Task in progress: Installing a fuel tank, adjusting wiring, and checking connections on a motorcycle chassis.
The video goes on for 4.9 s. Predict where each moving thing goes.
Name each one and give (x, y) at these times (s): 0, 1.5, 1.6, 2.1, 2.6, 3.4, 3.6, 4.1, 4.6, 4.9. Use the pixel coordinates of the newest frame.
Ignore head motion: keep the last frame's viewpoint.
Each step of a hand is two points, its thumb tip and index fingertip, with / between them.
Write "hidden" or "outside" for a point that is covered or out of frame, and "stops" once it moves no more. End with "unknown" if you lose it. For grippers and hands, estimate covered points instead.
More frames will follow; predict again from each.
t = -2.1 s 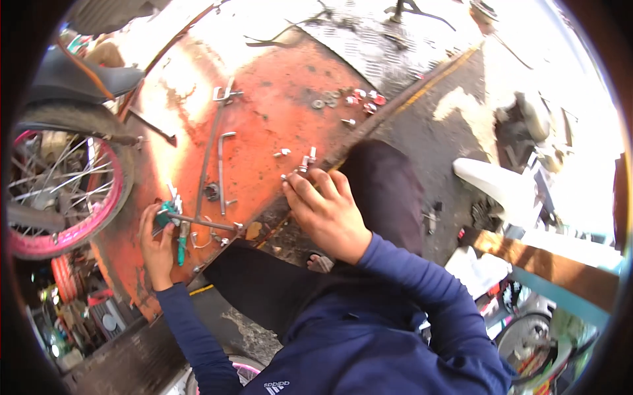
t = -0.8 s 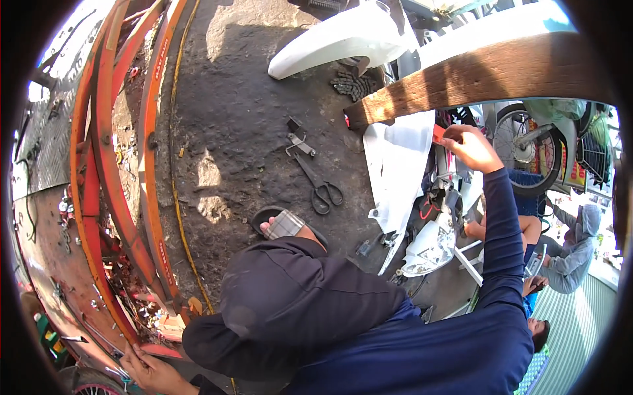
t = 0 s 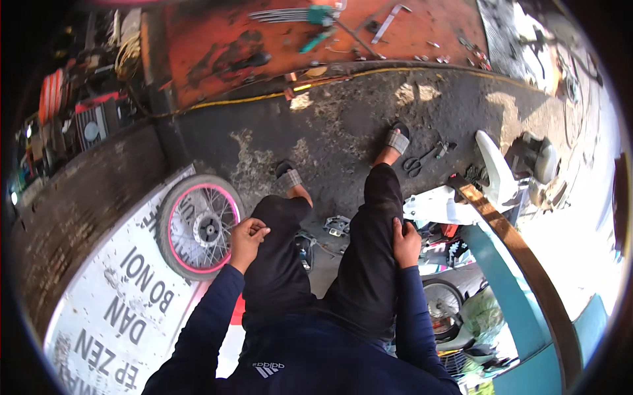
red-handled pliers: hidden outside outside outside (80, 38) (244, 227) (323, 231) (467, 167) hidden hidden
left hand: (267, 230)/(266, 229) (98, 131)/(101, 132) (96, 134)/(98, 135) (111, 128)/(111, 129) (71, 77)/(74, 57) (223, 183)/(227, 167) (273, 142)/(269, 134) (393, 163)/(381, 157) unknown
right hand: (397, 219)/(404, 232) (173, 13)/(184, 8) (179, 2)/outside outside (81, 49)/(91, 42) (237, 234)/(245, 226) (312, 241)/(320, 241) (437, 207)/(433, 190) unknown

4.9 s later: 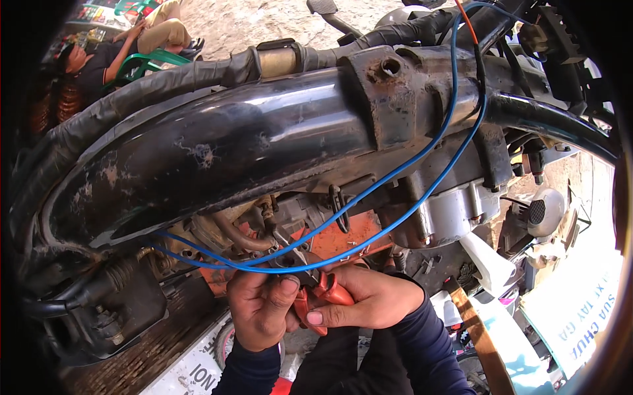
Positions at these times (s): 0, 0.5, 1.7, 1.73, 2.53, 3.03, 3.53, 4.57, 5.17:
red-handled pliers: (311, 278) (320, 285) (342, 304) (343, 305) (331, 285) (327, 289) (304, 291) hidden hidden
left hand: (293, 280)/(302, 266) (297, 287)/(312, 261) (322, 316)/(320, 290) (321, 316)/(319, 291) (315, 291)/(320, 278) (311, 295)/(307, 267) (296, 286)/(296, 262) (304, 275)/(283, 262) (300, 279)/(282, 267)
right hand: (312, 321)/(309, 321) (324, 335)/(314, 334) (337, 353)/(334, 347) (336, 352)/(334, 347) (327, 326)/(334, 333) (343, 338)/(332, 337) (317, 332)/(314, 330) (318, 297)/(309, 273) (313, 296)/(308, 260)

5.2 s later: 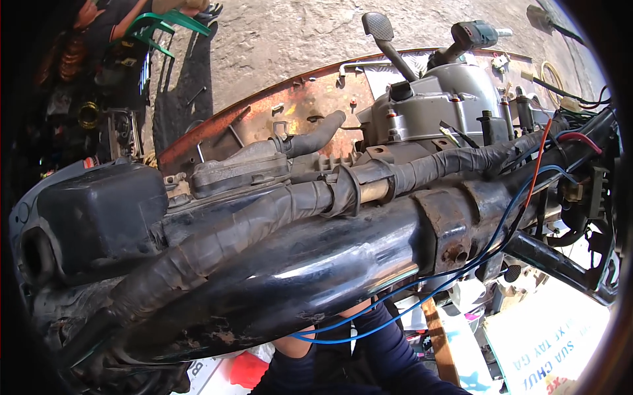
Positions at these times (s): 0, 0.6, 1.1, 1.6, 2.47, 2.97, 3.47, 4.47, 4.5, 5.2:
red-handled pliers: hidden (326, 331) (330, 315) (327, 318) (306, 328) (286, 327) (319, 291) (222, 258) stops
left hand: (300, 289)/(284, 277) (263, 328)/(219, 306) (292, 298)/(276, 271) (314, 280)/(333, 282) (277, 251)/(281, 278) (275, 318)/(266, 343) (321, 316)/(318, 298) (265, 288)/(266, 283) (272, 303)/(273, 296) (510, 251)/(498, 220)
right hand: (311, 306)/(311, 276) (310, 333)/(308, 334) (320, 330)/(317, 321) (319, 327)/(319, 329) (311, 337)/(288, 348) (308, 334)/(268, 349) (317, 322)/(322, 300) (324, 350)/(332, 341) (324, 349)/(331, 342) (329, 362)/(335, 360)

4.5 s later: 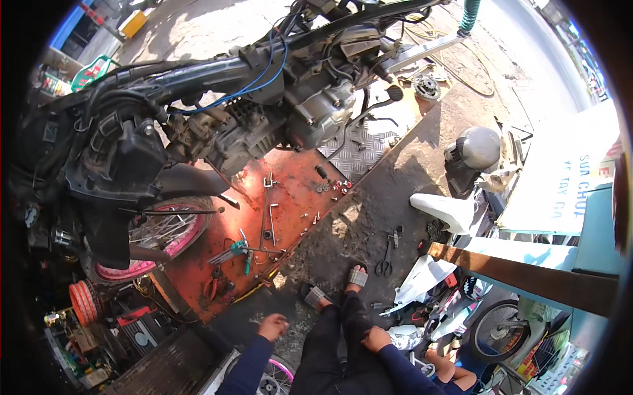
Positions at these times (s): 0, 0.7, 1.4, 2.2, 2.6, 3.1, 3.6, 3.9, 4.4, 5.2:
black motorcycle fuel tank: hidden hidden (349, 376) (349, 376) (349, 376) (345, 377) (347, 376) (352, 375) (378, 356) (527, 252)
black fuel hose with valve: hidden hidden hidden (363, 363) (363, 363) (353, 361) (351, 364) (355, 367) (357, 359) (469, 360)
left hand: (282, 324)/(280, 317) (290, 40)/(268, 37) (314, 87)/(329, 62) (306, 359)/(312, 354) (324, 362)/(327, 356) (363, 365)/(360, 359) (356, 367)/(355, 361) (351, 362)/(350, 358) (344, 343)/(343, 335) (406, 259)/(392, 227)
right hand: (359, 342)/(363, 333) (370, 348)/(375, 343) (341, 339)/(346, 337) (302, 377)/(301, 376) (322, 384)/(309, 381) (323, 386)/(317, 379) (327, 389)/(326, 384) (322, 394)/(321, 389) (362, 392)/(357, 380) (522, 335)/(494, 300)

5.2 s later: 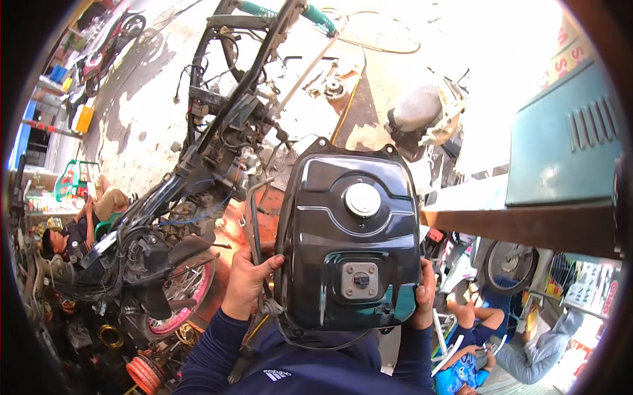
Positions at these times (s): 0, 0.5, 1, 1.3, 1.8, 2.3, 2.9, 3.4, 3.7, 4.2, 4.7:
black motorcycle fuel tank: (351, 237) (292, 8) outside outside outside outside outside outside outside outside outside
black fuel hose with valve: (269, 302) (176, 105) (180, 5) (186, 1) (192, 1) outside outside outside (214, 2) outside (268, 10)
left hand: (284, 259)/(279, 243) (208, 72)/(186, 79) outside outside outside outside outside outside outside outside outside
right hand: (421, 287)/(411, 258) (436, 32)/(406, 52) outside outside outside outside outside outside outside outside outside

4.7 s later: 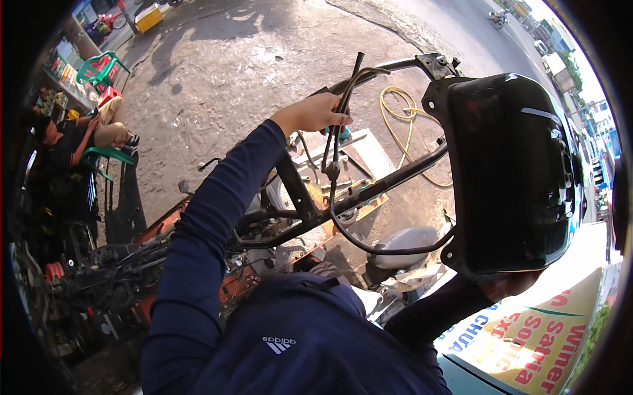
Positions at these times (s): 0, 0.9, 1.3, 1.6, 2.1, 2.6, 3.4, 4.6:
black motorcycle fuel tank: (511, 176) (502, 164) (497, 149) (487, 139) (484, 126) (468, 119) (431, 113) (390, 125)
black fuel hose with valve: (332, 170) (341, 189) (341, 189) (326, 191) (304, 180) (278, 193) (247, 216) (232, 224)
left hand: (353, 121)/(345, 121) (329, 157)/(328, 146) (277, 211)/(282, 207) (332, 202)/(342, 178) (287, 201)/(286, 193) (290, 205)/(283, 188) (255, 227)/(257, 215) (270, 137)/(265, 129)
right hand: (541, 246)/(542, 240) (532, 238)/(530, 224) (531, 223)/(529, 207) (528, 204)/(524, 186) (535, 191)/(528, 166) (525, 182)/(522, 161) (492, 166)/(484, 143) (445, 172)/(430, 142)

